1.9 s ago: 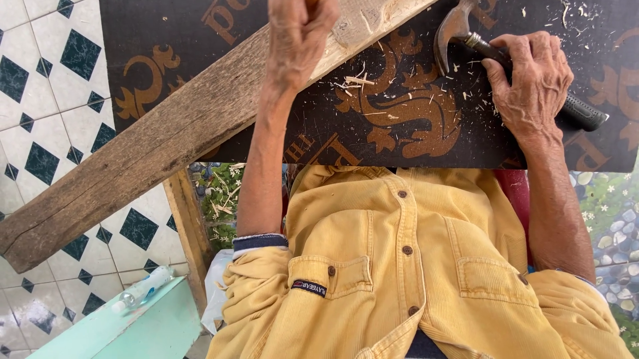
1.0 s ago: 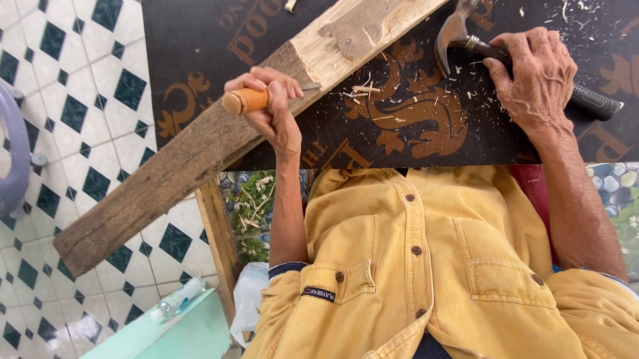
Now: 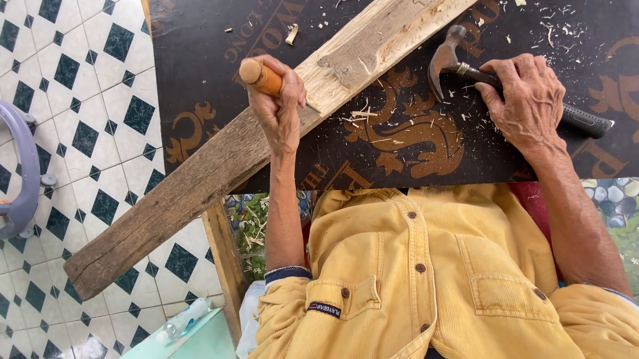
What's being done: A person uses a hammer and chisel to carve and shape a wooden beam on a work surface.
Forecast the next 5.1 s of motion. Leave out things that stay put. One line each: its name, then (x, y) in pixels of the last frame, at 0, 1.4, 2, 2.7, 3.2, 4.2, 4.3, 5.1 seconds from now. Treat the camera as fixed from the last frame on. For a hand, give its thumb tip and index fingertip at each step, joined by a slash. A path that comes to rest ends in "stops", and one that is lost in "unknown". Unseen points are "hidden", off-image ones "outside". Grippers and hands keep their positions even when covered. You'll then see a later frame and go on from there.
chisel with orange wooden handle: (280, 88) (275, 115) (273, 121) (276, 119) (267, 120) (247, 120) (245, 121) (313, 58)
left hand: (292, 74)/(282, 73) (286, 101)/(275, 106) (286, 105)/(271, 113) (289, 103)/(276, 112) (266, 117)/(254, 110) (224, 115)/(223, 112) (222, 117)/(222, 114) (308, 45)/(322, 43)

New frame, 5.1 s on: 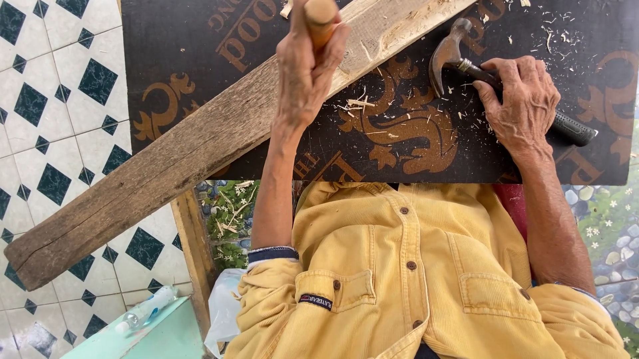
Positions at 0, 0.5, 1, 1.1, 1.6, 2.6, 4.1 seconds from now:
chisel with orange wooden handle: (321, 36) (352, 18) (349, 21) (353, 23) (351, 37) (350, 43) (331, 57)
claw hammer with black handle: (504, 88) (505, 89) (507, 86) (502, 100) outside (464, 15) (486, 93)
left hand: (317, 19)/(332, 20) (377, 20)/outside (372, 21)/outside (373, 18)/outside (376, 33)/(363, 37) (374, 42)/(358, 52) (352, 51)/(345, 49)
right hand: (477, 79)/(490, 66) (476, 79)/(490, 66) (478, 80)/(496, 76) (475, 85)/(493, 83) outside (526, 19)/(523, 15) (465, 80)/(473, 89)

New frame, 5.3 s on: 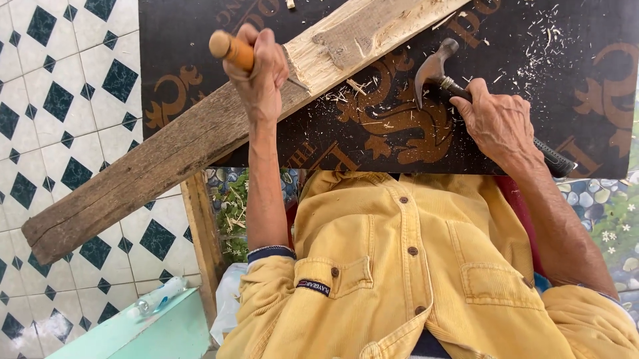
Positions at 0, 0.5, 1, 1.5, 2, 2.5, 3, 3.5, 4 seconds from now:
chisel with orange wooden handle: (255, 63) (289, 38) (241, 95) (250, 57) (269, 39) (310, 26) (310, 36) (321, 41) (325, 40)
claw hammer with black handle: (485, 112) (485, 111) (487, 109) (485, 109) (484, 110) (489, 117) (485, 123) outside outside
left hand: (274, 42)/(267, 53) (307, 29)/(304, 45) (230, 75)/(237, 92) (262, 34)/(261, 48) (289, 24)/(291, 38) (334, 19)/(325, 33) (333, 28)/(318, 54) (345, 34)/(324, 57) (347, 33)/(334, 46)
right hand: (455, 99)/(477, 103) (453, 98)/(477, 101) (455, 98)/(478, 101) (454, 98)/(477, 100) (453, 99)/(476, 100) (456, 100)/(476, 105) (454, 105)/(466, 109) outside outside

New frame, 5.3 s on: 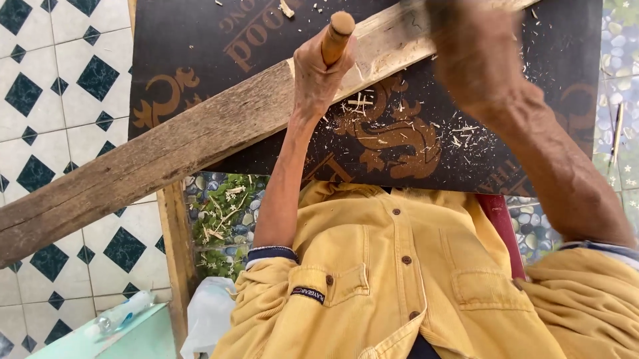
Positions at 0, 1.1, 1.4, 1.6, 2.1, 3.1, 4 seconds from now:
chisel with orange wooden handle: (330, 50) (264, 104) (253, 109) (256, 86) (325, 56) (257, 100) (302, 47)
left hand: (350, 46)/(340, 55) (281, 87)/(266, 99) (241, 90)/(245, 105) (262, 66)/(259, 74) (346, 48)/(340, 55) (271, 83)/(263, 95) (326, 36)/(315, 56)

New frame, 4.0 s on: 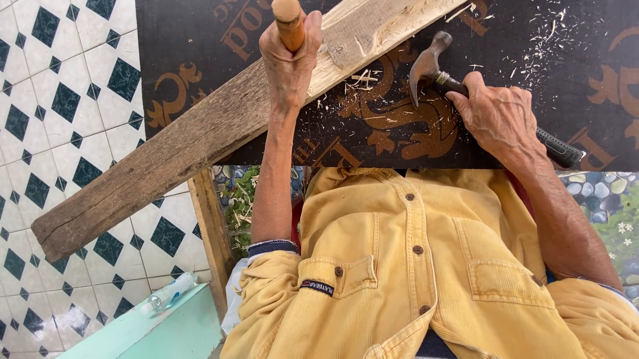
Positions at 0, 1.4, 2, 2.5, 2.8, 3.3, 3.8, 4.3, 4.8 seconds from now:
chisel with orange wooden handle: (293, 36) (296, 24) (307, 22) (309, 22) (324, 27) (315, 26) (322, 36) stops
claw hammer with black handle: (487, 108) (487, 110) (486, 110) (487, 107) (486, 108) (485, 105) outside outside (534, 52)
left hand: (316, 20)/(307, 44) (324, 15)/(313, 36) (332, 10)/(315, 36) (334, 12)/(316, 38) (339, 17)/(339, 26) (336, 15)/(319, 38) (340, 31)/(334, 39) (337, 34)/(334, 34) (331, 31)/(332, 41)
right hand: (451, 94)/(477, 96) (452, 96)/(475, 98) (452, 96)/(477, 97) (453, 95)/(478, 96) (453, 95)/(476, 96) (453, 95)/(477, 94) outside/(534, 2) outside unknown

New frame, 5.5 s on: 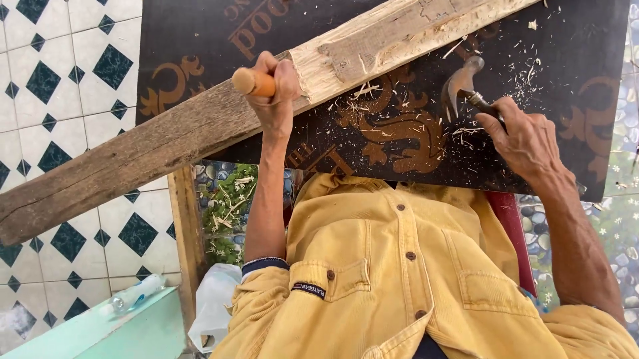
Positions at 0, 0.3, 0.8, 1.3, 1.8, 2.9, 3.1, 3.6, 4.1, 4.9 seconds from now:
chisel with orange wooden handle: (268, 87) (247, 100) (256, 66) (277, 43) (247, 49) (273, 97) (275, 90) (259, 44) (278, 37) (275, 40)
left hand: (295, 75)/(283, 84) (250, 81)/(251, 93) (272, 49)/(269, 58) (302, 33)/(294, 45) (271, 39)/(267, 45) (295, 97)/(300, 86) (303, 88)/(295, 81) (277, 27)/(276, 35) (297, 24)/(301, 39) (275, 24)/outside

